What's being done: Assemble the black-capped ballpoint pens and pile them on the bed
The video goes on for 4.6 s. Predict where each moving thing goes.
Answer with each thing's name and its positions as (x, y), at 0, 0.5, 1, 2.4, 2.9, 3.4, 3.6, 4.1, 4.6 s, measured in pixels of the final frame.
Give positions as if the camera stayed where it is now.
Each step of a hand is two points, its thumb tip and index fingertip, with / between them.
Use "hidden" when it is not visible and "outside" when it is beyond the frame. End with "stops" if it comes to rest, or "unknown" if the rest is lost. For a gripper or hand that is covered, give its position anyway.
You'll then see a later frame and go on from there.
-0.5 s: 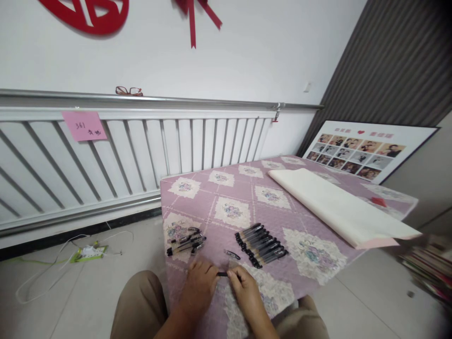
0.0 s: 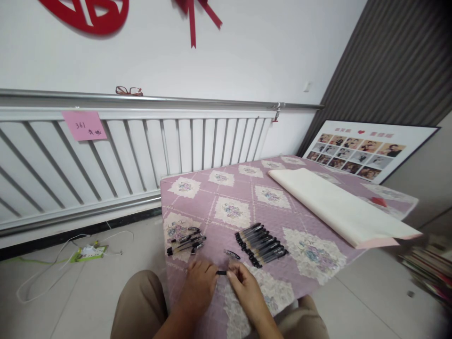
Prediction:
black gel pen: (220, 273) (219, 273) (220, 272) (212, 276) (209, 277) (198, 277) (198, 276) (197, 275) (186, 276)
clear pen cap with black clip: (233, 255) (233, 255) (233, 255) (233, 255) (233, 255) (233, 255) (229, 253) (215, 251) (180, 258)
left hand: (214, 274)/(219, 273) (215, 274)/(219, 274) (214, 274)/(218, 274) (215, 278)/(219, 278) (216, 278)/(218, 280) (213, 274)/(216, 276) (213, 274)/(215, 275) (207, 276)/(212, 271) (183, 280)/(188, 269)
right hand: (228, 271)/(228, 272) (228, 273)/(227, 269) (228, 273)/(227, 270) (227, 275)/(224, 272) (226, 277)/(223, 274) (231, 266)/(227, 264) (231, 257)/(226, 256) (220, 256)/(214, 256) (185, 258)/(180, 258)

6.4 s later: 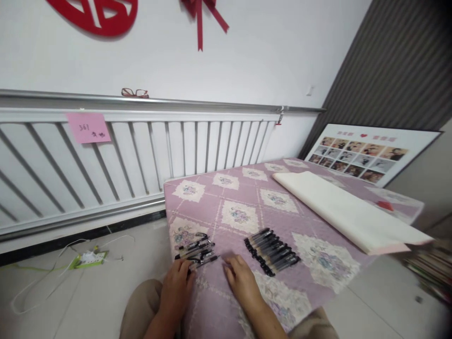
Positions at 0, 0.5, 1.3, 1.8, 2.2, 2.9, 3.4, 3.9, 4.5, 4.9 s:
black gel pen: (285, 266) (284, 269) (267, 276) (220, 281) (222, 282) (229, 283) (222, 281) (223, 285) stops
left hand: (189, 272)/(192, 264) (214, 296)/(218, 295) (213, 298)/(214, 287) (207, 290)/(213, 281) (213, 289)/(218, 279) (222, 288)/(228, 279) (215, 285)/(222, 278) (218, 286)/(225, 283) stops
right hand: (229, 266)/(223, 264) (290, 276)/(285, 263) (277, 276)/(269, 270) (229, 276)/(228, 260) (233, 275)/(231, 281) (236, 272)/(234, 280) (236, 273)/(234, 265) (232, 277)/(234, 293) (231, 283)/(229, 277) (232, 282)/(232, 289)

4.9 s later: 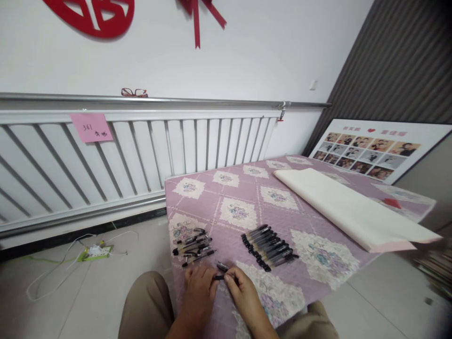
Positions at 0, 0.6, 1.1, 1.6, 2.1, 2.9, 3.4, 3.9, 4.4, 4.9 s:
black gel pen: (218, 278) (217, 278) (218, 278) (217, 277) (218, 277) (208, 282) (200, 283) (207, 282) (206, 278) (207, 268)
clear pen cap with black clip: (222, 267) (222, 267) (222, 267) (222, 267) (222, 267) (222, 267) (222, 267) (220, 267) (211, 266) (211, 261)
left hand: (212, 279)/(218, 276) (212, 280)/(218, 278) (213, 278)/(218, 277) (212, 278)/(219, 277) (212, 279)/(218, 278) (216, 281)/(223, 275) (214, 281)/(217, 283) (208, 282)/(213, 272) (198, 280)/(202, 279) (197, 271)/(199, 270)
right hand: (226, 274)/(226, 281) (227, 273)/(228, 282) (226, 271)/(229, 281) (227, 275)/(227, 273) (228, 276)/(228, 279) (226, 279)/(223, 279) (234, 269)/(233, 266) (223, 265)/(219, 256) (220, 267)/(211, 265) (221, 268)/(214, 260)

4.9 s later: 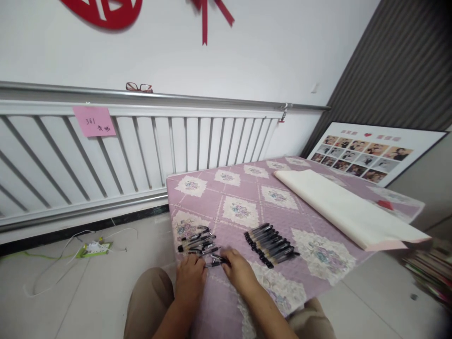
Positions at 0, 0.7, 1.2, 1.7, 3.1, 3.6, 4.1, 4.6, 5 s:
black gel pen: (212, 265) (201, 265) stops
black gel pen: (284, 258) (284, 258) (287, 263) (272, 277) (231, 278) (228, 275) (228, 277) (232, 280) (232, 281)
clear pen cap with black clip: hidden hidden hidden hidden (242, 278) (249, 265) (243, 268) stops
left hand: (202, 267)/(205, 267) (210, 287)/(215, 280) unknown
right hand: (226, 265)/(219, 257) (247, 270)/(241, 267) (293, 269)/(285, 264) (280, 278)/(274, 275) (243, 272)/(241, 279) (251, 269)/(248, 261) (248, 272)/(244, 264) (241, 275)/(245, 289) (243, 281)/(242, 283)

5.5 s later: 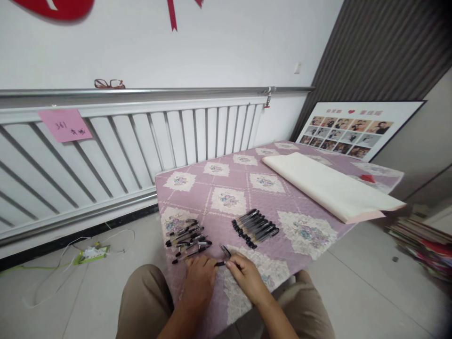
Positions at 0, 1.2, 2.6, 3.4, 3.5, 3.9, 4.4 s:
black gel pen: (218, 264) (218, 265) (202, 273) (193, 271) stops
clear pen cap with black clip: (227, 250) (227, 250) (227, 250) (224, 247) (224, 247) (221, 257) (221, 260)
left hand: (213, 266)/(218, 265) (213, 267)/(218, 265) (214, 269)/(218, 270) (207, 264)/(212, 263) (207, 263)/(212, 263) (207, 265)/(211, 265) (202, 268)/(207, 259)
right hand: (227, 260)/(229, 271) (227, 265)/(225, 258) (227, 265)/(226, 266) (228, 252)/(225, 247) (226, 252)/(224, 242) (228, 261)/(223, 257) (224, 268)/(217, 258)

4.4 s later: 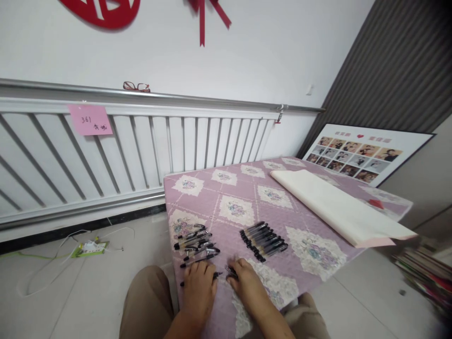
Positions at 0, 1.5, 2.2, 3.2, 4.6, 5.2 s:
black gel pen: (205, 278) (205, 277) (206, 261) (201, 263) stops
clear pen cap with black clip: (231, 270) (200, 271) (200, 258) hidden hidden hidden
black gel pen: (275, 252) (275, 252) (275, 252) (274, 254) (223, 269) (228, 274)
left hand: (212, 276)/(216, 268) (192, 284)/(197, 279) (192, 267)/(195, 268) (214, 284)/(218, 286) (211, 278)/(217, 268) (216, 283)/(221, 277)
right hand: (233, 279)/(226, 267) (227, 277)/(223, 271) (221, 260)/(218, 259) (279, 258)/(273, 247) (231, 261)/(229, 267) (240, 263)/(236, 271)

